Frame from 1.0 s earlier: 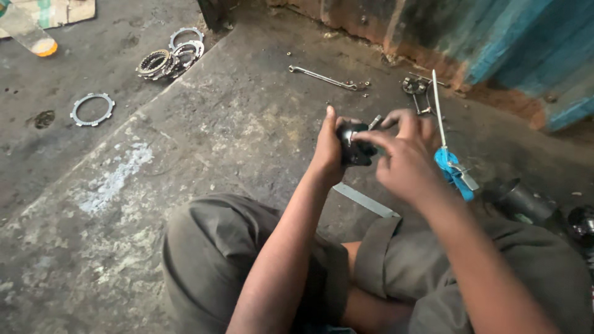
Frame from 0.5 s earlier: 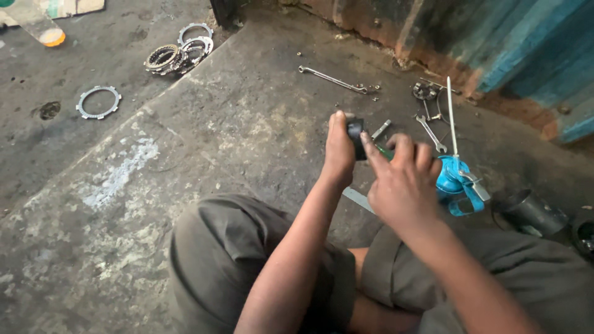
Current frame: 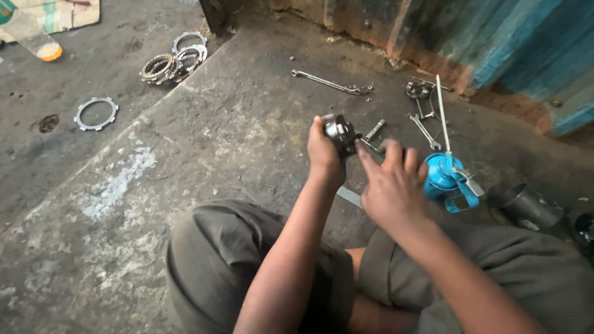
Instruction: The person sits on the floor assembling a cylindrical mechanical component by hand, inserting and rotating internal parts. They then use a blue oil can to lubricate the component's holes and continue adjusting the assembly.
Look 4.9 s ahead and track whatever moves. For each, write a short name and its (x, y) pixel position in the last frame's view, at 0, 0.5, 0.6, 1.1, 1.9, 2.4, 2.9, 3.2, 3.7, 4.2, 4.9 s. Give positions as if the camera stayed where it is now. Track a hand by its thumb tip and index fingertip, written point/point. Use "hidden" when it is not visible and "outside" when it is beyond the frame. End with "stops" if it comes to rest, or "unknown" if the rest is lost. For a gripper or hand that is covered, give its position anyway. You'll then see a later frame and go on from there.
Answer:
black cylindrical metal component: (339, 135) (334, 130) (335, 133) (342, 148) (343, 153) (349, 138) (362, 144) (368, 145) (350, 141) (351, 135) (353, 142)
green-handled screwdriver: (376, 150) (371, 144) (371, 143) (378, 148) (377, 148) (389, 153) (385, 149) (392, 152) (384, 148) (389, 145) (395, 140)
left hand: (318, 120)/(335, 118) (311, 118)/(325, 114) (312, 118)/(327, 115) (336, 120)/(351, 134) (329, 117)/(338, 131) (337, 116)/(336, 122) (357, 123)/(354, 128) (363, 125)/(356, 124) (329, 113)/(352, 124) (320, 113)/(352, 112) (323, 112)/(357, 115)
right hand: (373, 186)/(358, 144) (355, 184)/(348, 134) (359, 180)/(347, 133) (386, 163)/(350, 137) (385, 168)/(354, 137) (386, 184)/(369, 139) (391, 181)/(372, 137) (410, 163)/(380, 131) (389, 167)/(356, 131) (390, 168)/(362, 125) (393, 167)/(361, 129)

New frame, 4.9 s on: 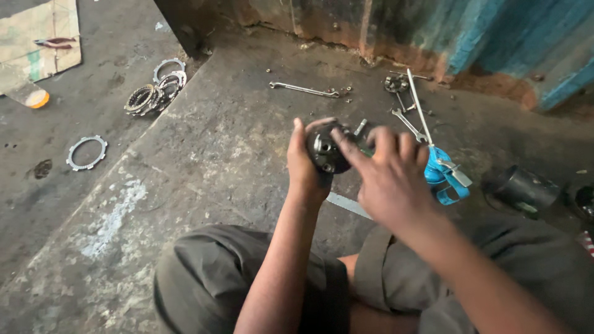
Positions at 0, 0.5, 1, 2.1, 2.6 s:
green-handled screwdriver: (368, 143) (358, 149) hidden (371, 152) (353, 151)
left hand: (296, 122)/(330, 120) (292, 125)/(325, 120) (301, 121)/(332, 123) (301, 123)/(325, 123) (288, 121)/(308, 116)
right hand: (370, 170)/(332, 136) (373, 175)/(335, 139) (389, 167)/(347, 141) (373, 181)/(342, 138) (353, 197)/(316, 167)

